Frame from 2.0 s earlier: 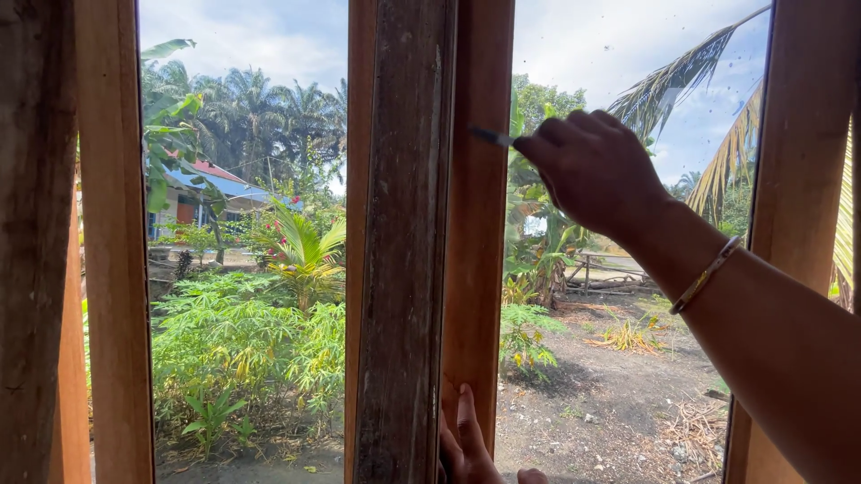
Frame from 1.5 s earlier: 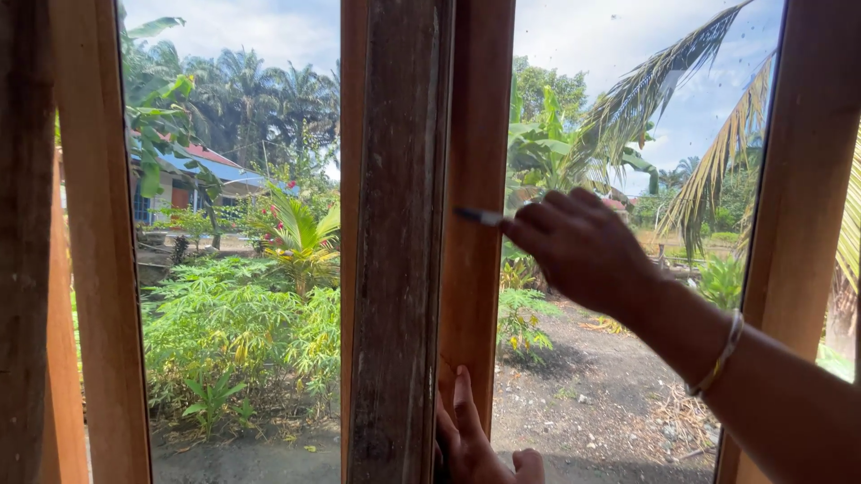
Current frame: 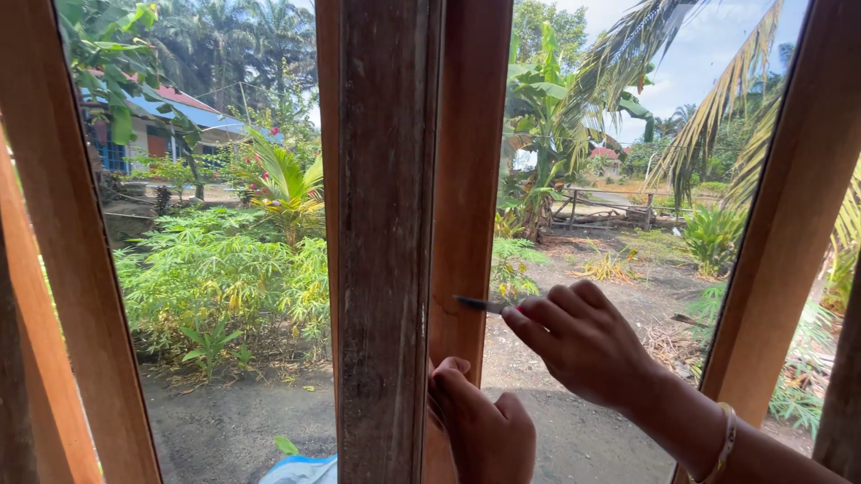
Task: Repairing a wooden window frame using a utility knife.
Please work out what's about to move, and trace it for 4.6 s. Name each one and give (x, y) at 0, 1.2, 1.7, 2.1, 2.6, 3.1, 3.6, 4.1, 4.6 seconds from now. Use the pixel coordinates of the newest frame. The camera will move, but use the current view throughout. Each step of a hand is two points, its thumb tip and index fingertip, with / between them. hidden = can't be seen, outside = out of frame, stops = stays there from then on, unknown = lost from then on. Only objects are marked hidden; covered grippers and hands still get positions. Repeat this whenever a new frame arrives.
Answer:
small knife with pink and white handle: (495, 308) (485, 337) (493, 328) (484, 345) (478, 317) (488, 357) (486, 385) (492, 430) (604, 401)
wooden-framed glass window sash: (622, 222) (613, 260) (614, 266) (615, 272) (611, 283) (602, 306) (595, 329) (599, 346) (588, 368)
left hand: (499, 398)/(466, 364) (495, 396)/(475, 381) (493, 396)/(472, 381) (493, 395)/(472, 382) (489, 403)/(471, 386) (510, 468)/(446, 412) outside/(425, 437) stops
right hand: (526, 349)/(505, 319) (516, 358)/(496, 338) (519, 364)/(499, 343) (516, 356)/(502, 339) (505, 345)/(491, 327) (522, 386)/(496, 360) (513, 419)/(493, 395) (518, 454)/(497, 432) (600, 419)/(608, 400)

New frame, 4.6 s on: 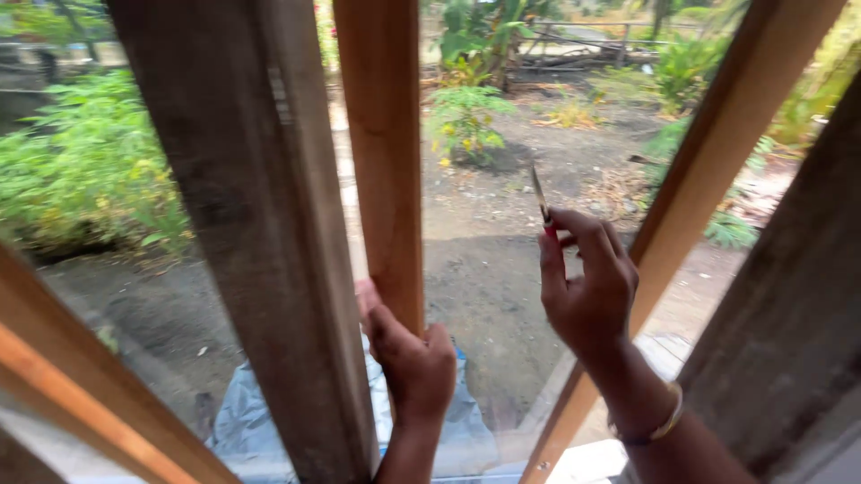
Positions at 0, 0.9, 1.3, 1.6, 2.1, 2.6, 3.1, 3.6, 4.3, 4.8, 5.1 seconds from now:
small knife with pink and white handle: (546, 218) (591, 294) (588, 273) (593, 272) (588, 273) (585, 278) (584, 283) (591, 284) (589, 282) (583, 281) (586, 291)
wooden-framed glass window sash: (531, 181) (520, 205) (511, 206) stops
left hand: (428, 326)/(367, 281) (419, 296)/(362, 280) (413, 296)/(364, 280) (418, 295)/(364, 279) (420, 299)/(364, 283) stops
right hand: (542, 237)/(551, 216) (606, 296)/(609, 292) (604, 279)/(605, 279) (609, 275)/(610, 275) (605, 275)/(607, 277) (604, 278)/(606, 279) (600, 282)/(603, 281) stops

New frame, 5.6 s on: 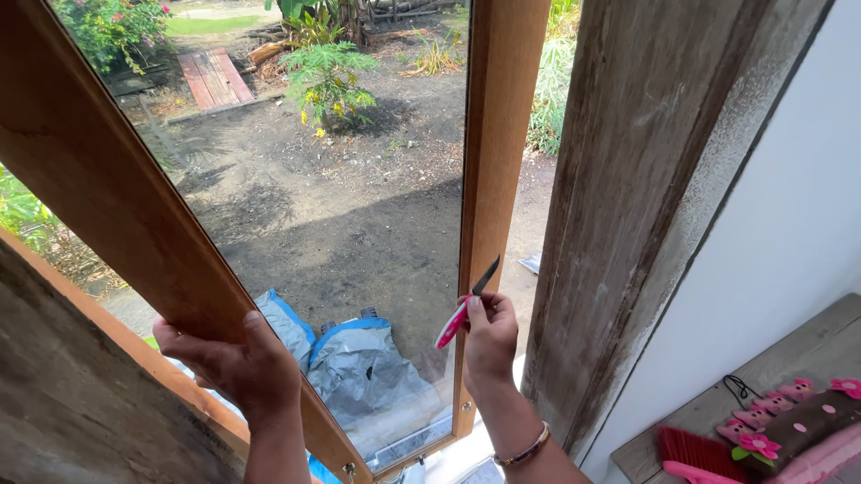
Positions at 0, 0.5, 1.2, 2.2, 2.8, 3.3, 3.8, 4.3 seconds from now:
small knife with pink and white handle: (465, 305) (435, 317) (432, 314) (433, 323) (434, 325) (432, 322) stops
wooden-framed glass window sash: (331, 186) (339, 196) (340, 199) (340, 217) stops
right hand: (475, 298)/(476, 295) (445, 314)/(448, 314) stops

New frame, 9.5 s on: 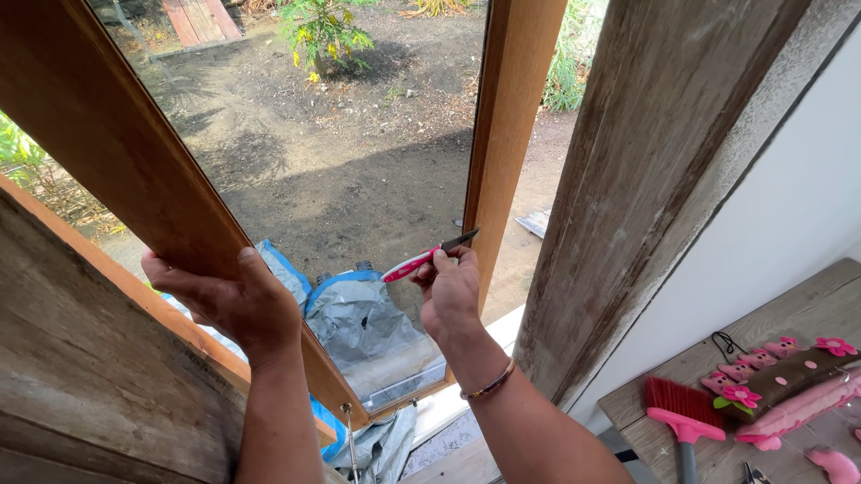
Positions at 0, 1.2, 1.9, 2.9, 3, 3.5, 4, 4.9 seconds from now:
small knife with pink and white handle: (429, 255) (428, 253) (432, 264) (429, 265) (427, 263) (429, 261) (428, 254) (454, 212)
right hand: (441, 249)/(444, 249) (440, 246)/(444, 245) (441, 256)/(443, 256) (440, 256)/(442, 256) (439, 255)/(441, 255) (442, 255)/(443, 254) (439, 247)/(442, 248) (467, 204)/(482, 205)

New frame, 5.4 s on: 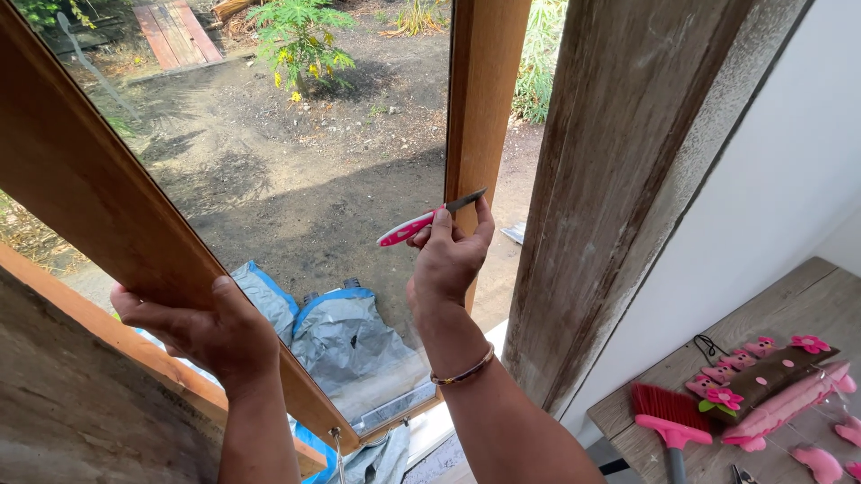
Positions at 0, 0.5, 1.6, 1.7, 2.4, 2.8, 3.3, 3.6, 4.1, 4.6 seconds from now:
small knife with pink and white handle: (430, 218) (430, 221) (422, 203) (425, 216) (426, 207) (429, 212) (433, 224) (434, 302) (435, 336) (430, 325)
left hand: (222, 290)/(125, 289) (224, 289)/(127, 289) (223, 293)/(127, 295) (223, 296)/(126, 295) (223, 294)/(124, 298) (223, 296)/(121, 298) (223, 298)/(121, 301) (223, 296)/(121, 299) (224, 302)/(119, 303) (222, 300)/(113, 306)
right hand: (444, 211)/(477, 199) (442, 211)/(475, 200) (438, 195)/(472, 185) (441, 209)/(473, 199) (441, 204)/(470, 187) (444, 209)/(473, 195) (444, 220)/(472, 201) (442, 290)/(468, 279) (443, 326)/(466, 319) (437, 317)/(465, 301)

